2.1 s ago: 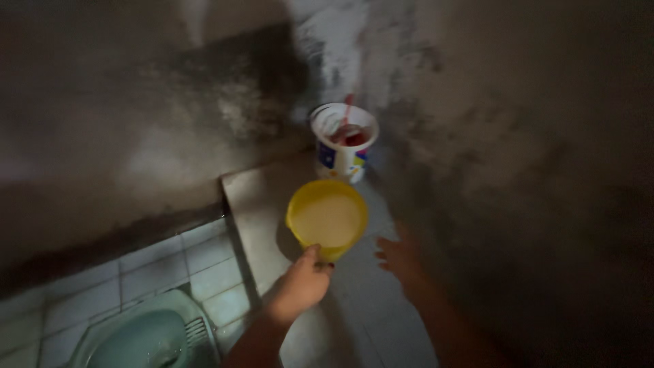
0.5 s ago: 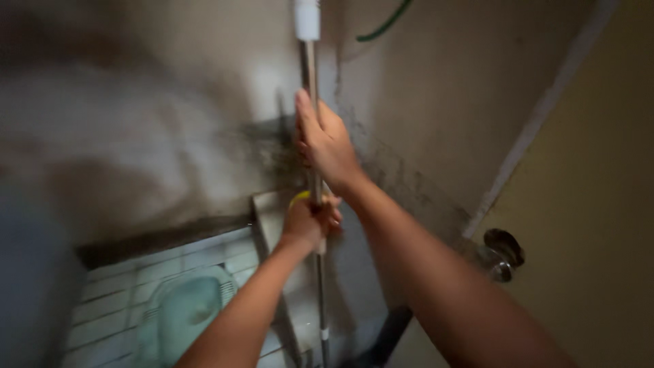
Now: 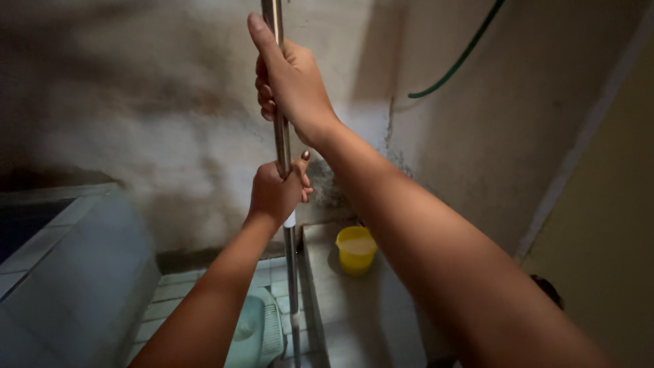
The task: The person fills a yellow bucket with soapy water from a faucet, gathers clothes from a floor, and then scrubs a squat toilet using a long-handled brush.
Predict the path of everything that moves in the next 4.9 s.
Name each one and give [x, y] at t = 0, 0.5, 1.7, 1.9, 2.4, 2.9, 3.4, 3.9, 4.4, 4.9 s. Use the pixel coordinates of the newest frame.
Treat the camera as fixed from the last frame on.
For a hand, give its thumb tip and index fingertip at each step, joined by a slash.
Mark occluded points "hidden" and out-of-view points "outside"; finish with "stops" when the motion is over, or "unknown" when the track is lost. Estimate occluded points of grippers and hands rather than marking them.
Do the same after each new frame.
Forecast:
long-handled metal and white brush: [287, 199] [302, 205] [301, 191] [293, 219] [312, 185] [296, 212] [286, 222] [291, 195] [287, 206] [295, 223]
left hand: [305, 159]/[304, 185] [319, 205]/[320, 220] [318, 202]/[311, 222] [310, 221]/[308, 222] [329, 195]/[321, 212] [316, 202]/[310, 217] [306, 211]/[303, 213] [306, 204]/[299, 218] [306, 209]/[297, 223] [318, 211]/[322, 205]
right hand: [258, 25]/[271, 75] [274, 82]/[286, 93] [285, 102]/[292, 130] [275, 153]/[283, 176] [290, 76]/[296, 105] [273, 143]/[283, 164] [263, 170]/[274, 188] [272, 116]/[288, 135] [269, 144]/[279, 161] [281, 178]/[290, 195]

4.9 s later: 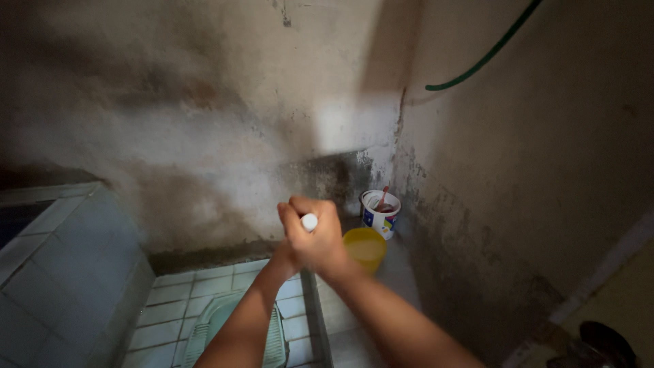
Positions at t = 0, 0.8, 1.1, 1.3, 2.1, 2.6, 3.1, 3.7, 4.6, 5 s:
long-handled metal and white brush: [297, 251] [305, 228] [291, 257] [304, 218] [297, 210] [285, 246] [292, 256] [313, 249] [302, 338] outside
left hand: [323, 229]/[327, 220] [330, 223]/[322, 227] [285, 215]/[309, 219] [322, 218]/[316, 229] [315, 216]/[305, 230] [304, 241]/[295, 253] [308, 232]/[312, 222] [326, 250]/[320, 258] [294, 270]/[311, 254] [374, 359]/outside
right hand: [281, 206]/[294, 227] [282, 151]/[291, 171] [260, 214]/[280, 231] [281, 110]/[282, 131] [273, 99]/[289, 126] [270, 205]/[290, 226] [270, 220]/[290, 235] [285, 171]/[301, 188] [244, 314]/[280, 335] [387, 235]/[382, 330]

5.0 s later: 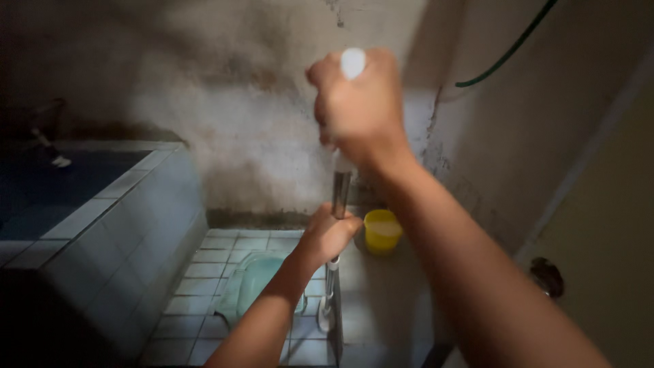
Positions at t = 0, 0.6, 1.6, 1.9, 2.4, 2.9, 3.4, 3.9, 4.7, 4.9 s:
long-handled metal and white brush: [338, 210] [366, 273] [420, 295] [366, 331] [361, 307] [366, 262] [329, 284] [321, 303] [355, 301] [370, 275]
left hand: [353, 224]/[342, 238] [366, 236]/[379, 247] [422, 275]/[423, 278] [373, 267]/[386, 272] [363, 263]/[370, 268] [365, 247]/[359, 251] [309, 263]/[329, 256] [332, 264]/[342, 266] [362, 254]/[376, 247] [375, 263]/[368, 261]
right hand: [326, 63]/[324, 93] [358, 186]/[378, 218] [429, 191]/[458, 235] [357, 300]/[381, 323] [341, 252]/[353, 272] [359, 115]/[375, 169] [256, 179]/[291, 223] [289, 230]/[302, 274] [370, 183]/[352, 244] [415, 65]/[396, 158]

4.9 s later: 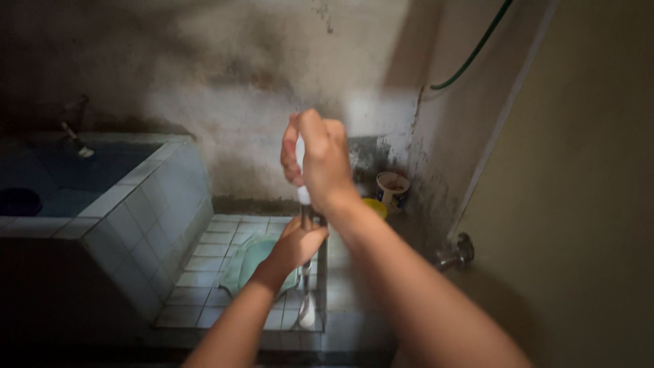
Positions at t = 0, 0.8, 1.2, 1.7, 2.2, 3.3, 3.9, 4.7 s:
long-handled metal and white brush: [307, 228] [271, 231] [282, 235] [309, 226] [303, 244] [315, 207] [307, 215] [316, 217]
left hand: [325, 228]/[323, 228] [295, 234]/[287, 242] [303, 224]/[310, 226] [327, 221]/[329, 218] [309, 234]/[314, 222] [329, 213]/[321, 226] [326, 219]/[325, 224] [336, 221]/[336, 229]
right hand: [299, 117]/[293, 159] [269, 128]/[262, 164] [274, 139]/[266, 173] [291, 139]/[285, 168] [287, 195]/[287, 216] [325, 123]/[320, 147] [291, 158]/[299, 169] [303, 147]/[307, 170]

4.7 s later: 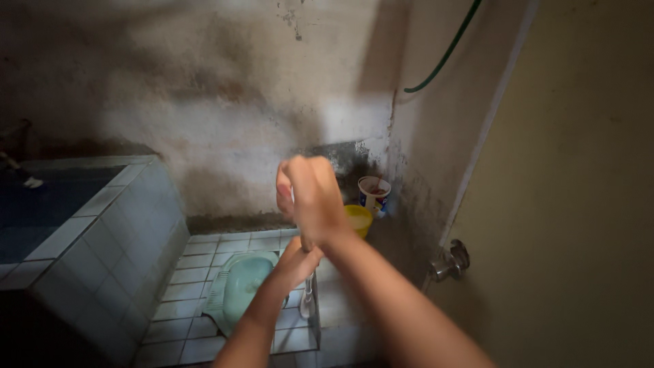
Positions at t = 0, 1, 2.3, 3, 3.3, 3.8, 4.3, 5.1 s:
long-handled metal and white brush: [305, 246] [261, 317] [328, 268] [269, 286] [296, 284] [312, 293] [327, 250] [286, 189]
left hand: [325, 244]/[325, 252] [259, 264]/[257, 274] [341, 260]/[338, 271] [283, 279]/[271, 297] [312, 267]/[308, 280] [321, 256]/[328, 244] [341, 239]/[337, 249] [304, 193]/[303, 196]
right hand: [286, 176]/[292, 202] [241, 279]/[247, 298] [327, 151]/[323, 196] [266, 172]/[268, 218] [271, 175]/[278, 219] [308, 244]/[304, 266] [323, 205]/[330, 217] [276, 143]/[280, 164]

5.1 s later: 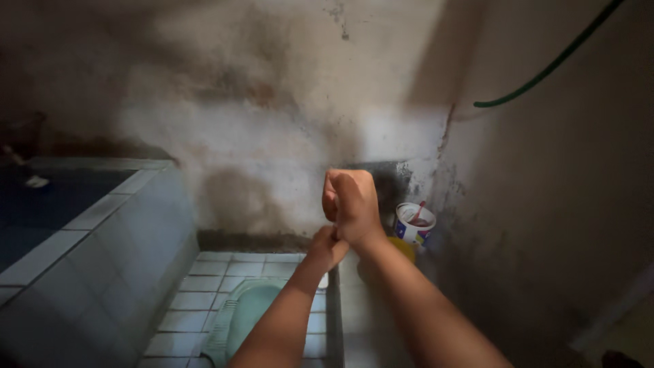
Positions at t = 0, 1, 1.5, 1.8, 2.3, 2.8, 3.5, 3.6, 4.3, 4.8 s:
long-handled metal and white brush: [334, 236] [309, 184] [330, 166] [323, 163] [327, 150] [335, 146] [322, 152] [327, 149] [343, 147] [353, 147]
left hand: [352, 236]/[350, 239] [320, 189]/[314, 198] [344, 170]/[340, 183] [340, 159]/[340, 171] [341, 154]/[333, 171] [347, 156]/[341, 169] [326, 164]/[324, 171] [330, 163]/[326, 171] [345, 164]/[338, 173] [357, 164]/[352, 172]
right hand: [338, 172]/[338, 206] [324, 124]/[322, 143] [319, 96]/[320, 115] [300, 92]/[314, 108] [326, 83]/[330, 97] [340, 63]/[348, 81] [349, 85]/[347, 94] [350, 80]/[350, 91] [351, 73]/[356, 85] [353, 73]/[359, 87]

